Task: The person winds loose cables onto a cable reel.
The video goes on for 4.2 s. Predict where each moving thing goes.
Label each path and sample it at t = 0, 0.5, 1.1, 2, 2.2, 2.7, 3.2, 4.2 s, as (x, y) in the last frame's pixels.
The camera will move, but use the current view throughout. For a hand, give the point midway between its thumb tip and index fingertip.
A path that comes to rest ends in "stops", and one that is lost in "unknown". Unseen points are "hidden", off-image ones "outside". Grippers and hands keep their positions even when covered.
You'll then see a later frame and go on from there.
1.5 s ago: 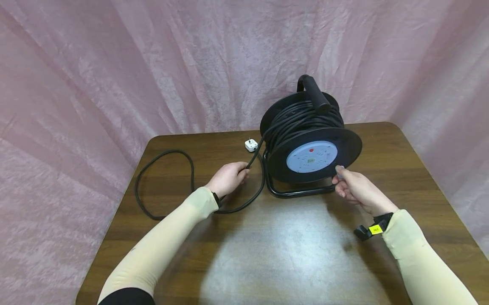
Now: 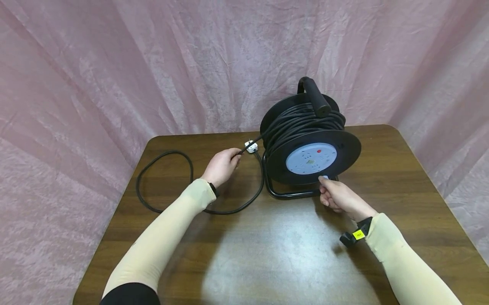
black cable with white plug: (191, 169) (192, 169) (192, 170) (192, 172) (192, 173) (193, 174) (194, 175) (194, 180)
left hand: (240, 157) (242, 162) (244, 163) (254, 164) (253, 165) (247, 164) (249, 165) (240, 164)
right hand: (317, 187) (311, 188) (301, 190) (295, 188) (292, 188) (289, 188) (284, 188) (271, 182)

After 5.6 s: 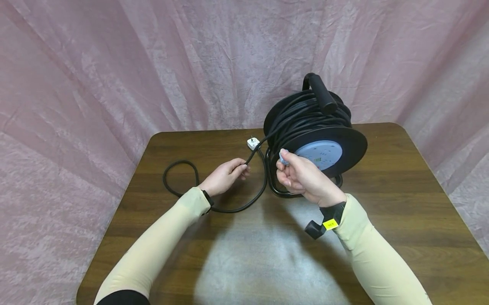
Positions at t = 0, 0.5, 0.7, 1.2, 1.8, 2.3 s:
black cable with white plug: (197, 180) (199, 179) (199, 180) (200, 180) (213, 209) (214, 209)
left hand: (246, 168) (247, 167) (247, 166) (245, 166) (241, 162) (241, 159)
right hand: (279, 161) (291, 153) (294, 152) (308, 147) (324, 144) (331, 144)

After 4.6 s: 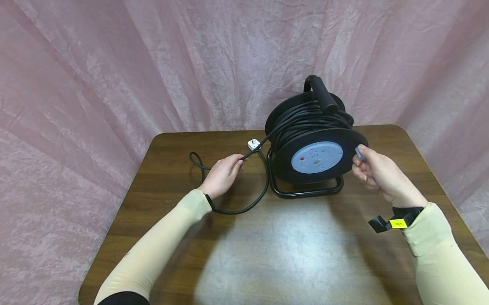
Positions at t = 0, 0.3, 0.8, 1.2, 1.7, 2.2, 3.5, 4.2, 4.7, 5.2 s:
black cable with white plug: (219, 211) (219, 212) (221, 212) (222, 213) (223, 213) (224, 216) (220, 229) (222, 226) (222, 227) (227, 227)
left hand: (243, 161) (239, 159) (237, 157) (237, 158) (237, 156) (243, 158) (251, 161) (253, 158) (251, 159) (250, 163)
right hand: (356, 157) (355, 161) (352, 167) (346, 172) (339, 176) (332, 181) (321, 186) (313, 187) (306, 188) (297, 188)

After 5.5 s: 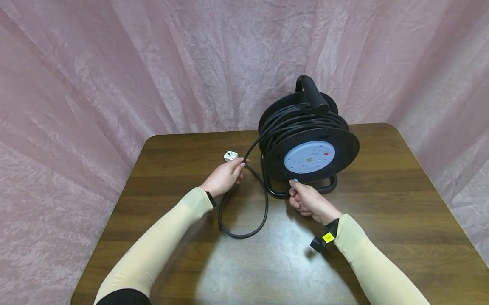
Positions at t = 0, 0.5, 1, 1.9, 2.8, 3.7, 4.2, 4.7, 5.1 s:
black cable with white plug: (223, 230) (225, 226) (226, 224) (226, 218) (228, 214) (234, 212) (233, 206) (232, 200) (231, 197)
right hand: (288, 188) (284, 188) (279, 188) (272, 186) (267, 181) (267, 171) (272, 163) (279, 157) (286, 153)

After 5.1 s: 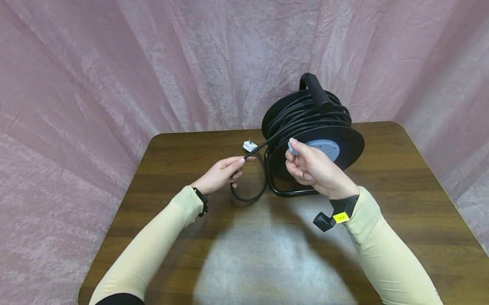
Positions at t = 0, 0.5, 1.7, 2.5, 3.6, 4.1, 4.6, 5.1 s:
black cable with white plug: (235, 195) (234, 192) (241, 181) (245, 154) (246, 151) (247, 152) stops
left hand: (249, 160) (247, 161) (245, 164) (237, 161) (241, 160) (243, 160) stops
right hand: (289, 151) (296, 149) (318, 143) (328, 143) (347, 146) (350, 149) (352, 155) (352, 159)

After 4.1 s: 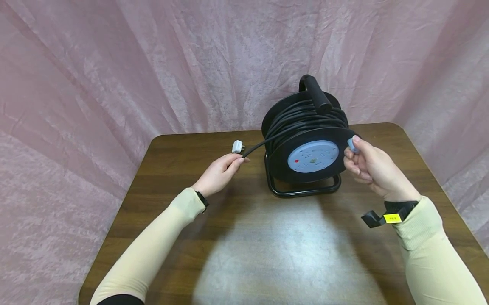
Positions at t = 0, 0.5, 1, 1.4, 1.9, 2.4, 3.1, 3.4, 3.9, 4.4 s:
right hand: (349, 150) (351, 156) (351, 160) (350, 162) (347, 168) (344, 171) (336, 176) (333, 178) (326, 181) (319, 184)

